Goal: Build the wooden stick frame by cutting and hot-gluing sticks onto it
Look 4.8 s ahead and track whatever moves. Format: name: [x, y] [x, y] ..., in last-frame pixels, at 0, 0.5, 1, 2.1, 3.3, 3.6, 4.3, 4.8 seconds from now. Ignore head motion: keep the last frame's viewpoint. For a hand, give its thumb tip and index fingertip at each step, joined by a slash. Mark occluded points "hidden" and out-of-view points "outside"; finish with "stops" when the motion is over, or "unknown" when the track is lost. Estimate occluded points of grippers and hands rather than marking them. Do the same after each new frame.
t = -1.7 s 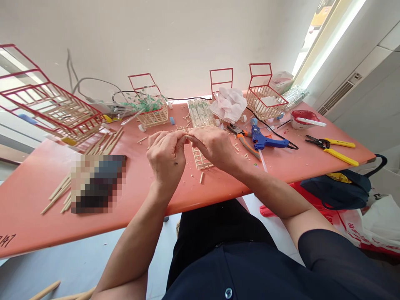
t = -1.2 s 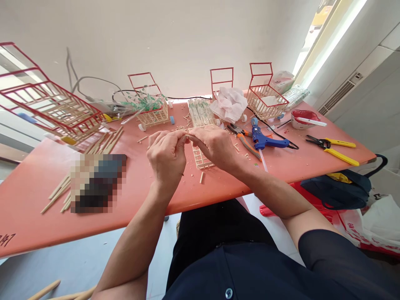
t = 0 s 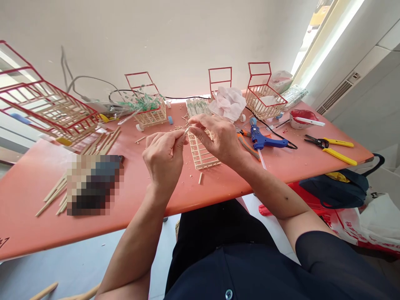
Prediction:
long bent wooden stick: [186, 131] [189, 131] [190, 131] [193, 127] [153, 127] [160, 154] [163, 159] hidden
short wooden stick: hidden hidden hidden hidden [158, 174] [158, 174] [166, 166] [173, 161]
left hand: [185, 133]/[187, 138] [188, 133]/[190, 136] [186, 133]/[187, 140] [182, 133]/[184, 135] [137, 146]/[140, 146] [144, 168]/[146, 169] [154, 171]/[154, 173] [170, 162]/[166, 163]
right hand: [188, 125]/[188, 126] [189, 120]/[192, 132] [190, 118]/[198, 139] [198, 109]/[204, 127] [205, 108]/[207, 122] [204, 111]/[205, 123] [201, 112]/[203, 125] [171, 163]/[168, 160]

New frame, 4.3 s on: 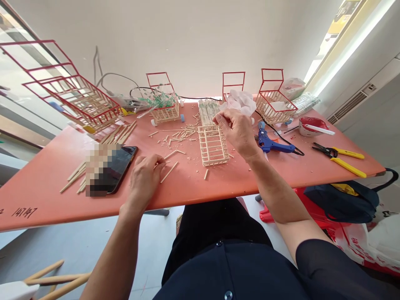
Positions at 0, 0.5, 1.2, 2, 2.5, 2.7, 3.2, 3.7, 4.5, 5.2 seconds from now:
blue hot glue gun: [267, 143] [267, 143] [267, 143] [267, 143] [267, 143] [267, 143] [264, 143] [270, 136] [280, 134] [271, 138]
short wooden stick: [176, 161] [182, 156] [186, 151] [187, 143] [178, 133] [188, 135] [199, 140] [198, 141] [224, 132] [231, 136]
left hand: [164, 164]/[164, 166] [180, 156]/[177, 156] [189, 152]/[182, 147] [194, 146]/[189, 143] [193, 134]/[175, 132] [201, 135]/[187, 135] [205, 140]/[201, 139] [202, 142]/[199, 141] [225, 134]/[225, 133] [231, 139]/[232, 137]
right hand: [213, 112]/[213, 124] [182, 157]/[179, 154] [188, 149]/[188, 153] [187, 145]/[190, 149] [199, 133]/[188, 131] [228, 122]/[212, 119] [276, 153]/[274, 136] [276, 143]/[274, 137] [282, 146]/[270, 152] [274, 148]/[268, 157]

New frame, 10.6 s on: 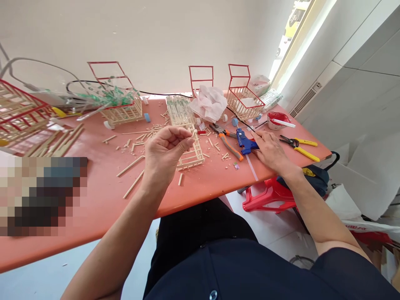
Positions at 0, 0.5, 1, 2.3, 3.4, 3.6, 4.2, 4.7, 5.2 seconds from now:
short wooden stick: [193, 134] [190, 135] [173, 151] [156, 124] [160, 129] stops
left hand: [199, 139]/[188, 136] [197, 141]/[181, 141] [182, 155]/[173, 157] [160, 129]/[160, 128] [167, 136]/[159, 135] [165, 137]/[159, 135] [161, 134]/[155, 134] [157, 134]/[154, 131] [155, 135]/[155, 131]
right hand: [255, 148]/[251, 131] [205, 143]/[196, 134] [174, 154]/[175, 156] [171, 120]/[169, 123] [169, 128]/[167, 130] stops

